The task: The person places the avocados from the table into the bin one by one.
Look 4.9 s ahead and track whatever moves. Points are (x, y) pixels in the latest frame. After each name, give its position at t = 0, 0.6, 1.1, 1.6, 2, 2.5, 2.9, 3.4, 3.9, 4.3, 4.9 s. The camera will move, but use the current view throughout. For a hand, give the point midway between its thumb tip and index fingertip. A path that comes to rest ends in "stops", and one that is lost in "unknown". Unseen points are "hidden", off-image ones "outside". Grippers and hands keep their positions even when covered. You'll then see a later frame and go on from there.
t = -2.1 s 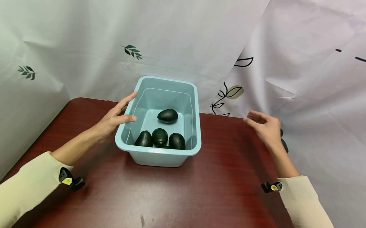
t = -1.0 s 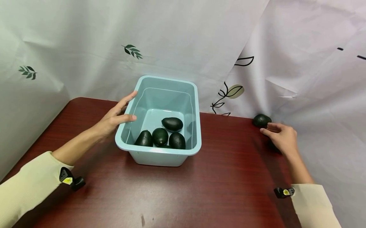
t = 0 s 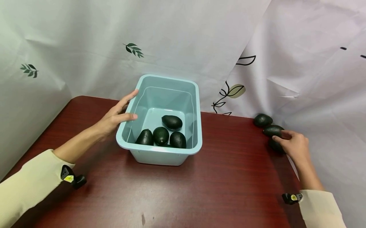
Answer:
dark green avocado: (277, 146) (278, 144) (277, 142) (275, 141) (277, 141) (277, 138) (278, 137) (274, 131) (264, 123) (255, 118) (243, 111)
right hand: (278, 134) (284, 140) (281, 143) (278, 142) (279, 140) (279, 138) (280, 136) (272, 133) (264, 124) (257, 118) (243, 111)

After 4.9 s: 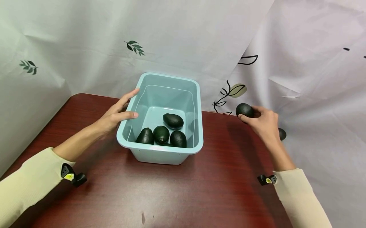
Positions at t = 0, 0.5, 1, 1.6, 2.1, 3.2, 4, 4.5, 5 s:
dark green avocado: (245, 111) (237, 107) (230, 104) (222, 100) (217, 98) (200, 91) (184, 103) (178, 113) (178, 113)
right hand: (244, 110) (236, 107) (228, 104) (221, 99) (214, 97) (196, 91) (181, 100) (187, 100) (196, 101)

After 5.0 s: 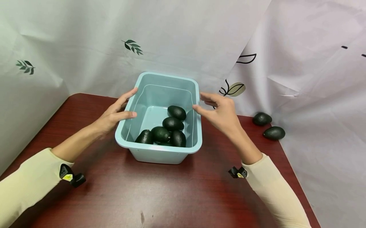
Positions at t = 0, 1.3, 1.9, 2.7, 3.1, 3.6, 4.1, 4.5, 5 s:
right hand: (194, 101) (213, 107) (220, 108) (232, 109) (244, 111) (260, 114) (268, 118) (275, 123) (278, 133)

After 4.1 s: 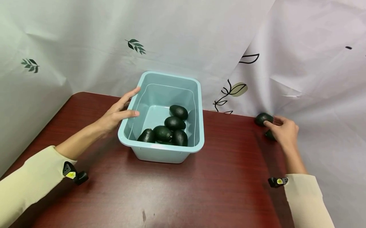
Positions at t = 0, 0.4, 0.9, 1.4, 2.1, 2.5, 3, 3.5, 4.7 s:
dark green avocado: (271, 135) (271, 135) (275, 134) (275, 132) (274, 130) (275, 130) (276, 127) (277, 122) (260, 109)
right hand: (271, 118) (277, 123) (280, 134) (277, 133) (274, 132) (273, 132) (275, 129) (277, 123) (261, 107)

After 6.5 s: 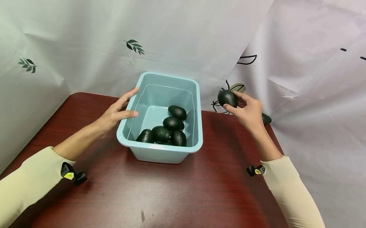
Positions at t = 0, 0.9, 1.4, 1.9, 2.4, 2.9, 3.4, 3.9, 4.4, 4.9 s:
dark green avocado: (228, 99) (212, 97) (200, 95) (188, 97) (183, 103) (180, 123) stops
right hand: (228, 98) (212, 95) (200, 94) (187, 96) (183, 98) (188, 101) (196, 102) (210, 101) (229, 101) (243, 102)

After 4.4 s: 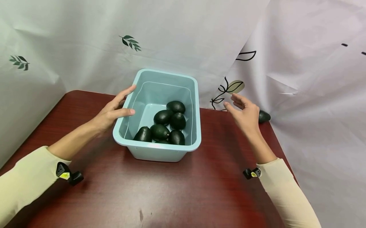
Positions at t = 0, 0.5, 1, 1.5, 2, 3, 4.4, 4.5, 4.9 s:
right hand: (228, 98) (242, 99) (253, 100) (259, 106) (267, 110) (264, 116) stops

